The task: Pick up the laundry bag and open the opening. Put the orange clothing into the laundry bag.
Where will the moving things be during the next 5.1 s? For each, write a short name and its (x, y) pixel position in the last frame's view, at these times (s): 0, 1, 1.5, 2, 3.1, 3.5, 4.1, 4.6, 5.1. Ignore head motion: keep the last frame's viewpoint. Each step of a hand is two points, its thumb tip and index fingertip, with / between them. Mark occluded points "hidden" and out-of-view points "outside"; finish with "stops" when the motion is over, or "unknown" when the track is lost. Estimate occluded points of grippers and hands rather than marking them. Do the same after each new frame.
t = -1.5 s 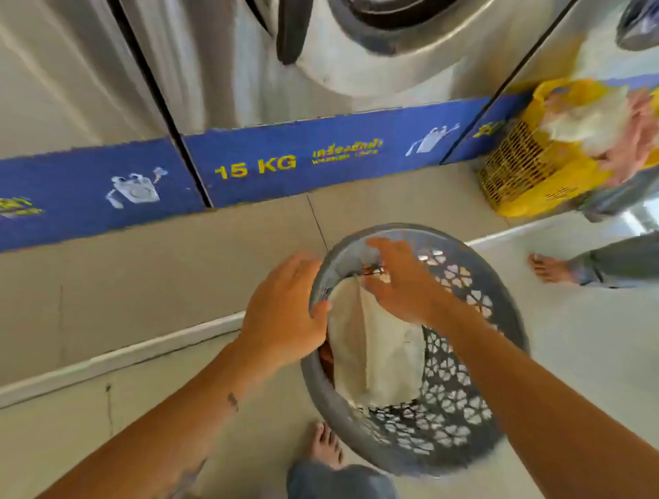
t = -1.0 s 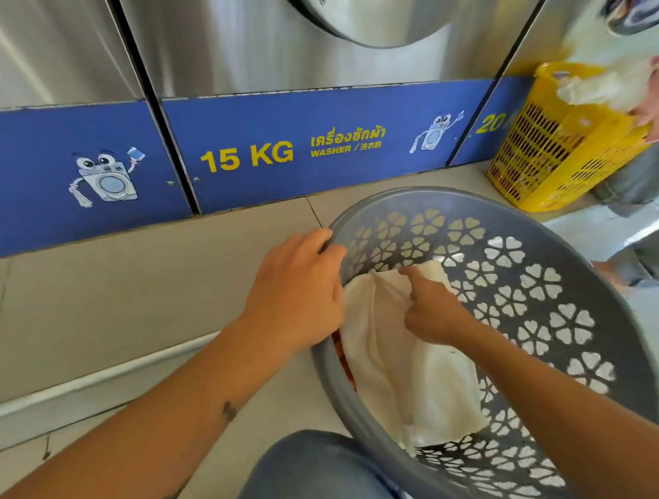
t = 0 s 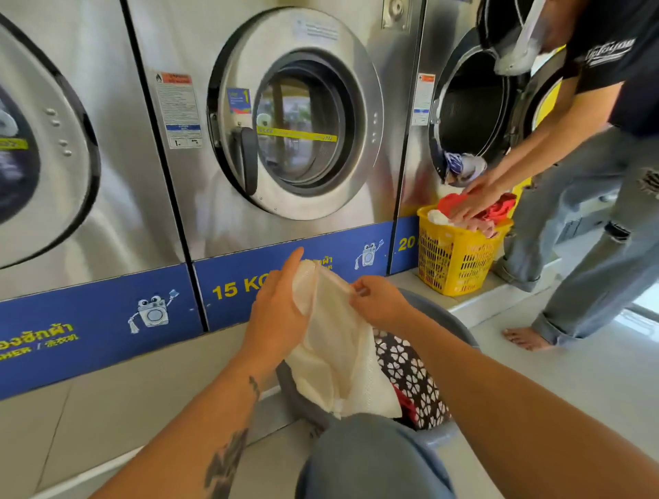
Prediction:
cream mesh laundry bag: (335, 345) (295, 345) (323, 336) (324, 308) (343, 335) (320, 368) (312, 367) (311, 365) (312, 351)
orange garment: (332, 436) (332, 436) (332, 436) (347, 431) (412, 355) (358, 404) (349, 392) (342, 363) (349, 396)
left hand: (296, 295)/(301, 247) (216, 338)/(266, 302) (282, 320)/(286, 280) (282, 287)/(298, 262) (316, 315)/(331, 296) (314, 317)/(328, 301) (292, 316)/(314, 298) (302, 315)/(318, 297) (290, 307)/(307, 293)
right hand: (353, 296)/(349, 295) (342, 293)/(327, 276) (357, 308)/(364, 304) (330, 402)/(361, 380) (440, 306)/(425, 299) (323, 355)/(315, 352) (354, 351)/(358, 339) (339, 336)/(339, 332) (359, 374)/(364, 366)

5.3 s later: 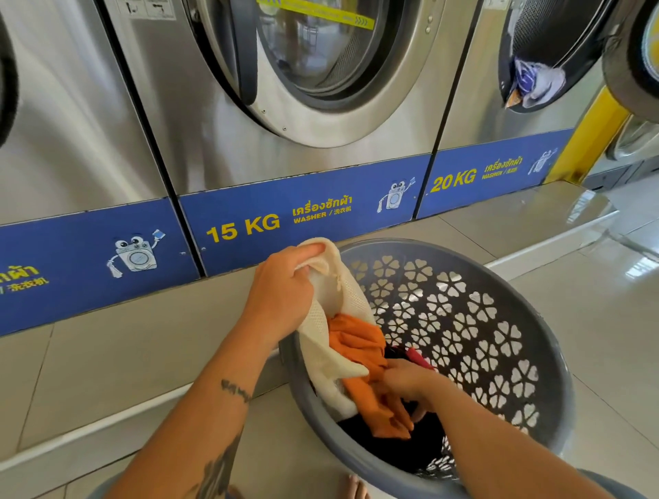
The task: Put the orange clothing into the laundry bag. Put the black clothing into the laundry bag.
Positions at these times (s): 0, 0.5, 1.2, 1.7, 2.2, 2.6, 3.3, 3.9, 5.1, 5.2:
cream mesh laundry bag: (327, 324) (333, 341) (337, 336) (333, 322) (349, 356) (296, 357) (314, 356) (287, 359) (308, 369) (307, 370)
orange garment: (366, 368) (339, 313) (342, 317) (340, 316) (361, 353) hidden hidden hidden hidden hidden
black garment: (404, 437) (404, 437) (404, 437) (381, 399) (491, 339) (326, 427) (375, 387) (364, 358) (349, 354) (350, 372)
left hand: (301, 261)/(322, 238) (316, 264)/(330, 245) (297, 252)/(298, 233) (297, 251)/(304, 236) (325, 279)/(332, 266) (291, 289)/(297, 296) (302, 283)/(299, 308) (310, 270)/(301, 305) (298, 283)/(302, 286) (307, 288)/(312, 296)
right hand: (377, 394)/(371, 377) (318, 345)/(305, 334) (391, 383)/(387, 341) (370, 379)/(371, 380) (447, 303)/(442, 283) (343, 363)/(330, 296) (361, 369)/(354, 340) (359, 347)/(328, 334) (322, 347)/(329, 315) (335, 374)/(333, 320)

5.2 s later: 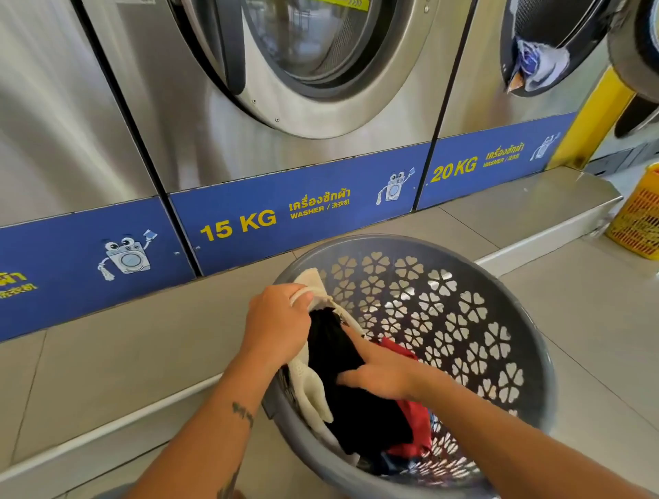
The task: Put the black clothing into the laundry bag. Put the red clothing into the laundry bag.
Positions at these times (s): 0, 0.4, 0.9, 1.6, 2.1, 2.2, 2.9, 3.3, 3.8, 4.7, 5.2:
cream mesh laundry bag: (307, 376) (324, 383) (322, 382) (344, 361) (233, 231) (126, 219) (196, 486) (226, 439) (230, 413) (122, 483) (131, 470)
black garment: (352, 391) (349, 377) (337, 345) (352, 326) (266, 198) (191, 169) (201, 497) (240, 416) (237, 383) hidden hidden
red garment with white trim: (410, 417) (410, 417) (410, 417) (410, 417) (410, 417) (410, 417) (410, 417) (410, 417) (320, 375) hidden hidden
left hand: (305, 289)/(310, 297) (322, 306)/(333, 299) (310, 284)/(317, 276) (306, 265)/(319, 256) outside unknown
right hand: (337, 378)/(333, 321) (334, 343)/(340, 337) (321, 354)/(315, 310) (360, 376)/(335, 329) (292, 264)/(295, 184) (246, 250)/(242, 166) (328, 337)/(308, 340) (357, 396)/(339, 354) (356, 408)/(348, 376) (166, 424)/(174, 355) (223, 398)/(211, 380)

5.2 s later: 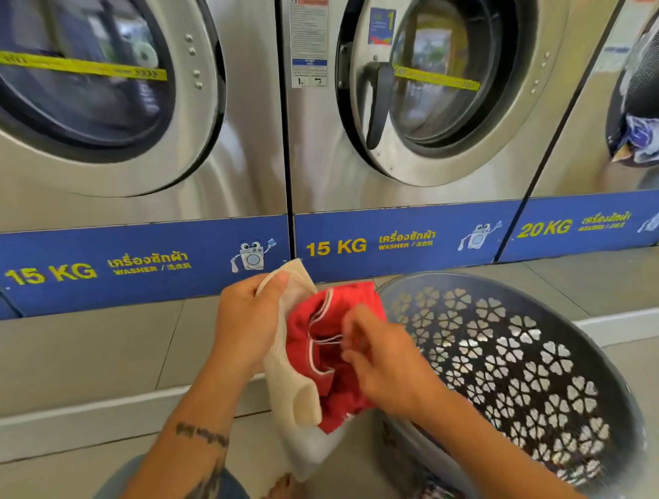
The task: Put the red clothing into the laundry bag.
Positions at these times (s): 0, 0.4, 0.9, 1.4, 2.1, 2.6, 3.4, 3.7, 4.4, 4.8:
cream mesh laundry bag: (295, 381) (297, 386) (288, 374) (288, 398) (300, 398) (292, 476) (301, 469) (303, 457) (325, 429) (331, 414)
red garment with white trim: (332, 350) (355, 354) (364, 351) (338, 382) (310, 375) (289, 444) (295, 431) (305, 422) (353, 387) (365, 355)
left hand: (282, 270)/(294, 286) (296, 273)/(304, 293) (286, 282)/(300, 287) (284, 289)/(299, 301) (265, 314)/(278, 318) (267, 407)/(278, 405) (270, 396)/(288, 381) (269, 380)/(285, 380) (323, 352)/(333, 339) (329, 359)/(335, 337)
right hand: (346, 358)/(344, 340) (368, 359)/(374, 311) (298, 399)/(280, 364) (359, 360)/(357, 341) (288, 382)/(290, 376) (306, 465)/(295, 437) (289, 452)/(287, 445) (307, 445)/(297, 425) (396, 352)/(380, 326) (435, 433)/(419, 381)

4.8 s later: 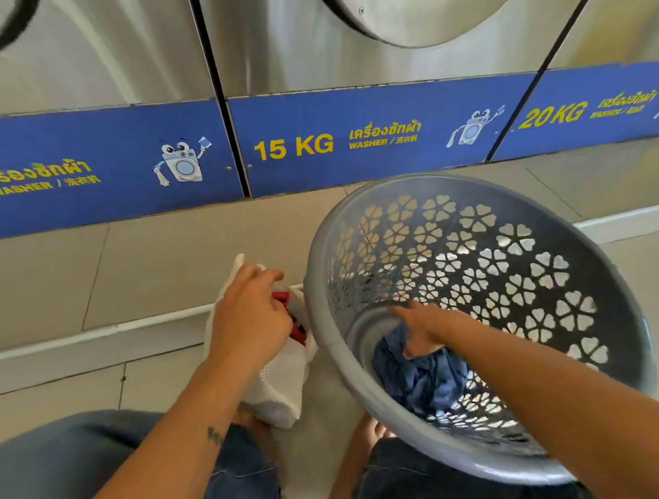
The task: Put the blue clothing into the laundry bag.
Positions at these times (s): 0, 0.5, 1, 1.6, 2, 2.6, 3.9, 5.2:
cream mesh laundry bag: (276, 360) (267, 357) (265, 364) (178, 483) (172, 472) (200, 459) (170, 444) (194, 411)
red garment with white trim: (291, 317) (281, 315) (270, 324) hidden hidden hidden hidden (221, 366)
blue garment: (420, 372) (410, 356) (389, 354) hidden outside hidden (105, 441) (151, 390)
left hand: (272, 296)/(282, 267) (261, 304)/(269, 267) (237, 324)/(263, 272) (162, 314)/(183, 234) (165, 310)/(179, 259) (176, 334)/(207, 252) (151, 358)/(172, 301) (154, 334)/(170, 304)
right hand: (404, 355)/(390, 302) (405, 383)/(392, 331) (383, 307)/(393, 306) (197, 369)/(185, 311) (238, 403)/(198, 366) (300, 317)/(278, 319) (221, 375)/(211, 360) (181, 396)/(165, 400)

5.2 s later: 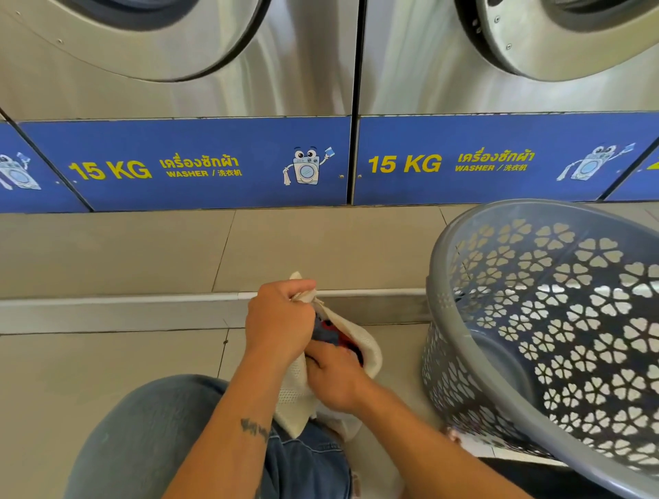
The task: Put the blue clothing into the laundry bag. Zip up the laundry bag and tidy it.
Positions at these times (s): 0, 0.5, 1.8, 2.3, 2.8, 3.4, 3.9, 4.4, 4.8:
cream mesh laundry bag: (319, 370) (323, 379) (314, 378) (314, 376) (316, 372) (313, 365) (314, 374) (306, 367) (304, 366)
blue garment: (327, 332) (337, 343) (328, 354) (327, 360) (332, 346) hidden hidden hidden hidden
left hand: (305, 297)/(319, 277) (309, 309)/(323, 285) (299, 269)/(316, 265) (307, 307)/(317, 305) (313, 300)/(330, 296) (291, 307)/(305, 298) (325, 341)/(333, 346) (313, 332)/(312, 326) (331, 371)/(330, 383)
right hand: (304, 357)/(287, 358) (357, 350)/(342, 327) (318, 304)/(315, 304) (331, 309)/(327, 311) (346, 308)/(341, 309) (344, 344)/(339, 346) (353, 350)/(348, 351) (346, 366)/(343, 363) (342, 386)/(339, 378)

